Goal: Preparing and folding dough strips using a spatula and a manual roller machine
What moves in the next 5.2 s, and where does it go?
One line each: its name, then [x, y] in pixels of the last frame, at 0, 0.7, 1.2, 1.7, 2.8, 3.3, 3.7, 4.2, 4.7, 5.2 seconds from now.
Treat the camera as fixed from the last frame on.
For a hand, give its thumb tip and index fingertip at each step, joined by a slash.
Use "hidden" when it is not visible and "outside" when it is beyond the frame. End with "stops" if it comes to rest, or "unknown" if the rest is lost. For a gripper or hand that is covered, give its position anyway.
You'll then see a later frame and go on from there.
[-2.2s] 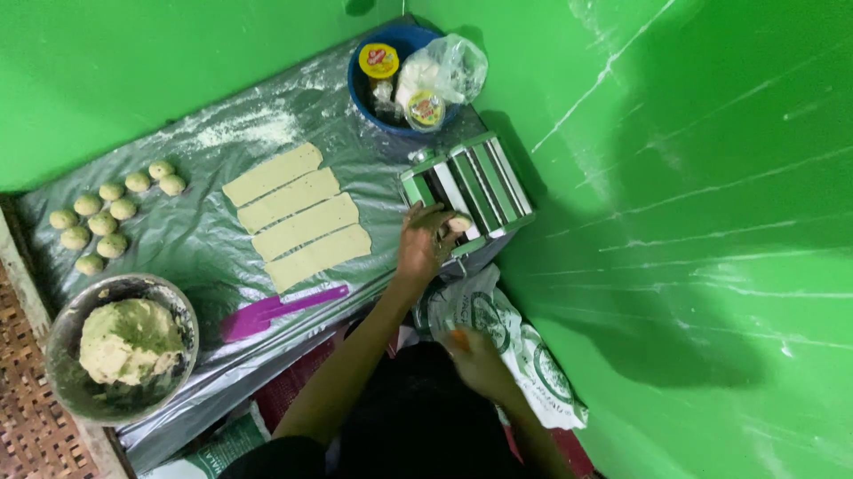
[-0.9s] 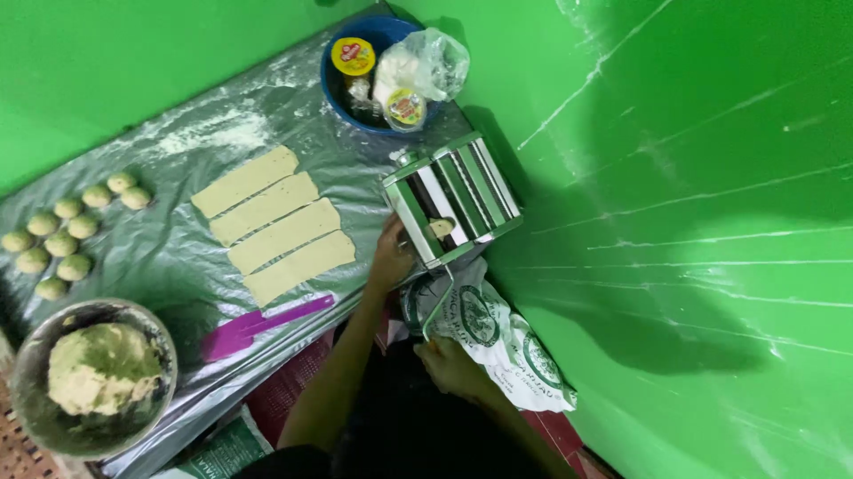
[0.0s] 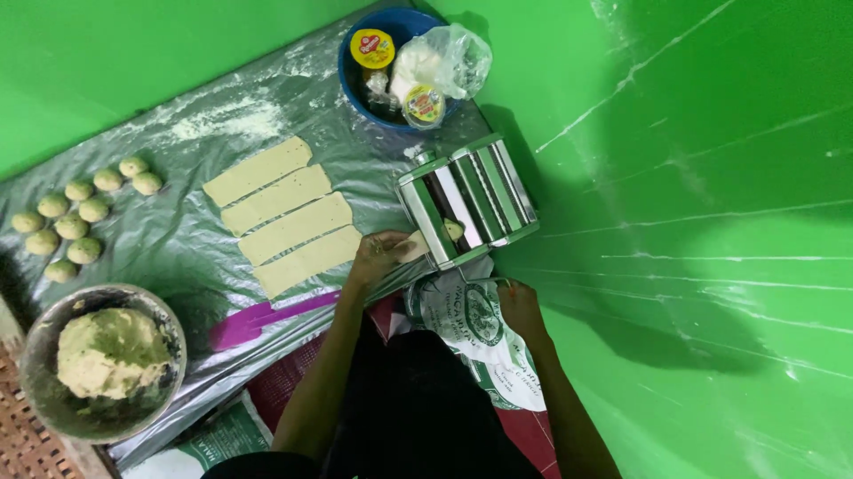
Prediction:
pale dough piece: [414, 246] [408, 247] [409, 250] [407, 245] [401, 254] [393, 280] [376, 282] [401, 278] [404, 271] [395, 276]
orange-grip crank handle: [510, 286] [447, 350] [536, 297] [443, 314] [537, 341] stops
left hand: [409, 246]/[410, 235] [396, 252]/[402, 238] [402, 257]/[400, 254] [405, 258]/[402, 246] [385, 274]/[387, 259] [366, 292]/[371, 292] [339, 319]/[332, 295] [380, 309]/[370, 269] [374, 303]/[369, 298] [379, 285]/[380, 276]
right hand: [501, 289]/[502, 301] [436, 353]/[437, 361] [524, 294]/[528, 312] [431, 310]/[438, 338] [521, 303]/[530, 300] [422, 260]/[402, 267] [427, 252]/[417, 246] [423, 267]/[424, 257] [437, 255]/[445, 244] [405, 276]/[406, 268]

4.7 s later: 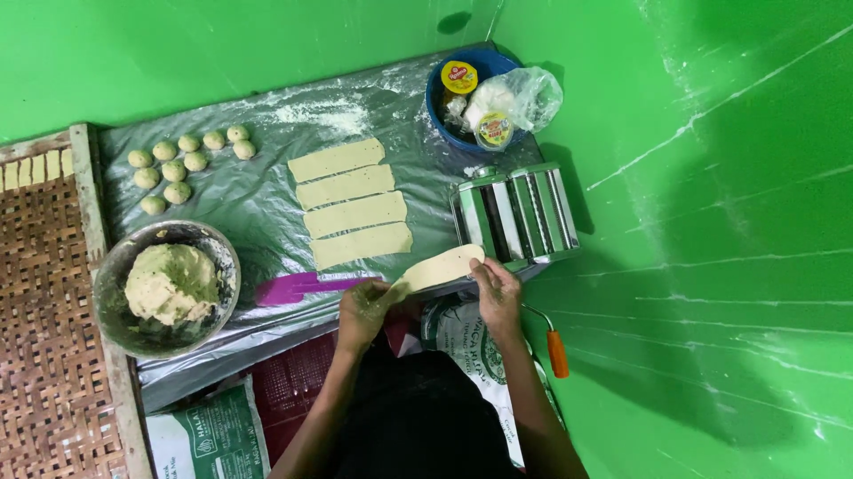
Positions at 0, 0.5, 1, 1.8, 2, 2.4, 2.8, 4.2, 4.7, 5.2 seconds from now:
pale dough piece: [436, 270] [430, 267] [423, 275] [420, 275] [417, 272] [437, 282] [427, 286] [433, 275] [432, 269] [438, 279]
left hand: [402, 292]/[398, 288] [414, 272]/[414, 267] [417, 280]/[426, 268] [414, 277]/[425, 269] [417, 271]/[425, 269] [428, 281]/[435, 276] [407, 284]/[412, 276] [417, 287]/[422, 278] [413, 287]/[423, 281] [423, 283]/[426, 282]
right hand: [471, 262]/[479, 257] [441, 267]/[443, 261] [430, 280]/[427, 266] [423, 287]/[419, 268] [419, 296]/[420, 273] [465, 288]/[441, 298] [454, 269]/[440, 275] [425, 287]/[430, 275] [420, 291]/[422, 277] [449, 273]/[449, 265]

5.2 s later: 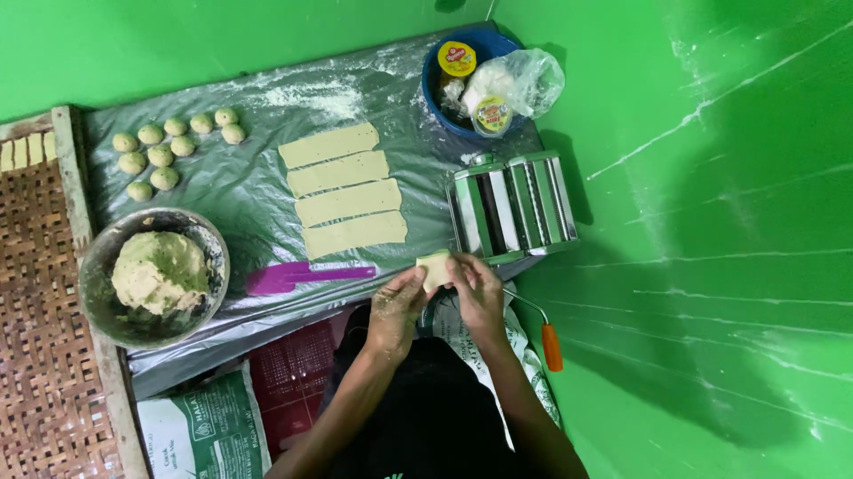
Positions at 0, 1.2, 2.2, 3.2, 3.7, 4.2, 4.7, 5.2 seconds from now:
pale dough piece: [435, 269] [457, 292] [464, 297] [501, 229] [498, 238] [501, 241] [493, 238] [493, 238]
orange-grip crank handle: [550, 346] [550, 346] [550, 346] [550, 346] [549, 337] [536, 315] [455, 335] [483, 351]
left hand: [419, 273]/[423, 271] [451, 282]/[452, 272] [453, 290]/[453, 286] [508, 256]/[504, 210] [508, 254]/[502, 216] [513, 256]/[506, 216] [496, 237]/[476, 204] [451, 246]/[463, 245]
right hand: [446, 263]/[446, 254] [464, 276]/[456, 271] [469, 300]/[471, 285] [500, 236]/[505, 229] [539, 334]/[555, 320] [527, 307]/[534, 318] [434, 328]/[446, 347] [465, 351]/[472, 368]

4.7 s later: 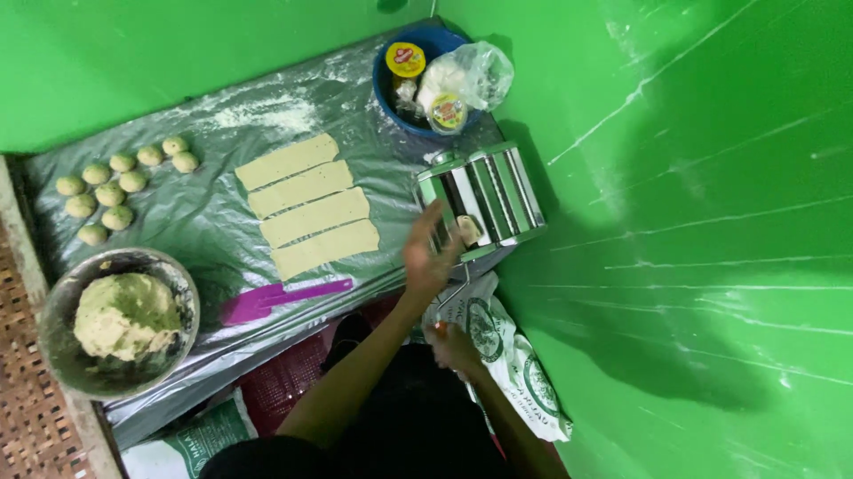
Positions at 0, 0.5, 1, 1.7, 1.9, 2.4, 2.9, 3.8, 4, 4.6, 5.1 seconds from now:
pale dough piece: [468, 230] [468, 230] [460, 236] [431, 242] [424, 241] [417, 243] [413, 241] [371, 237] [388, 248] [424, 269] [426, 269]
orange-grip crank handle: [441, 330] [468, 342] [533, 306] [438, 330] [431, 341] [529, 313] [461, 318] [438, 345] stops
left hand: [466, 230]/[442, 199] [427, 242]/[439, 240] [432, 241]/[442, 231] [425, 228]/[433, 233] [426, 231]/[432, 234] [409, 235]/[416, 237] [400, 235]/[402, 238] [375, 230]/[375, 223] [382, 235]/[390, 230] [387, 263]/[397, 257] [374, 267]/[388, 261]
right hand: [420, 326]/[435, 342] [451, 346]/[460, 361] [512, 308]/[525, 326] [427, 331]/[431, 342] [415, 341]/[426, 359] [509, 309]/[520, 334] [449, 324]/[462, 331] [428, 318]/[439, 331] [463, 293]/[459, 293] [477, 254]/[473, 256] [479, 253]/[479, 246]

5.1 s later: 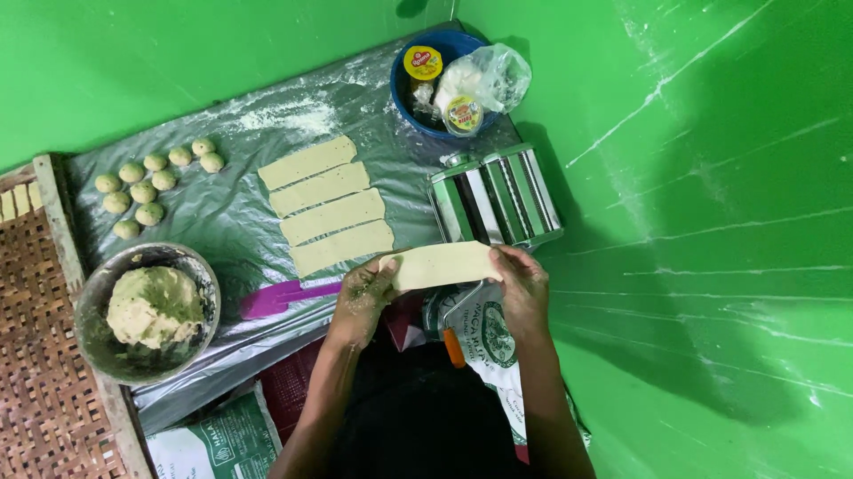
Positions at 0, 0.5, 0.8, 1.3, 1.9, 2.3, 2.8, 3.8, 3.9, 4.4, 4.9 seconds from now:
pale dough piece: [440, 265] [441, 270] [445, 268] [439, 264] [438, 264] [440, 263] [424, 279] [424, 271] [424, 270] [430, 280] [431, 280]
left hand: [390, 262]/[403, 258] [415, 278]/[411, 266] [412, 274]/[408, 264] [401, 270]/[401, 263] [383, 260]/[393, 259] [394, 253]/[406, 257] [415, 263]/[435, 268] [392, 263]/[415, 268] [389, 257]/[423, 254] [422, 275]/[426, 267] [421, 277]/[421, 266]
right hand: [493, 253]/[494, 247] [483, 253]/[482, 253] [509, 247]/[501, 250] [489, 249]/[490, 245] [493, 246]/[492, 242] [485, 249]/[484, 243] [436, 274]/[429, 252] [394, 332]/[398, 290] [397, 325]/[399, 284] [454, 274]/[453, 264] [448, 279]/[454, 270]

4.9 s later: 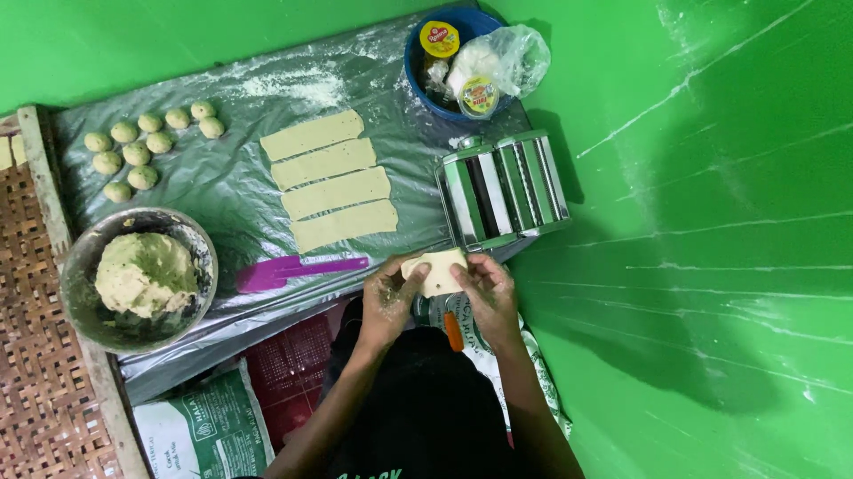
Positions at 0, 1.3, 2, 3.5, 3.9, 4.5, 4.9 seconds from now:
left hand: [427, 268]/[426, 257] [429, 270]/[425, 261] [395, 252]/[412, 254] [426, 261]/[432, 265] [433, 263]/[438, 259] [446, 273]/[440, 259] [431, 262]/[434, 256]
right hand: [452, 271]/[458, 262] [452, 264]/[458, 242] [429, 281]/[421, 270] [440, 275]/[444, 267] [455, 260]/[461, 259] [466, 254]/[452, 248] [452, 270]/[452, 257]

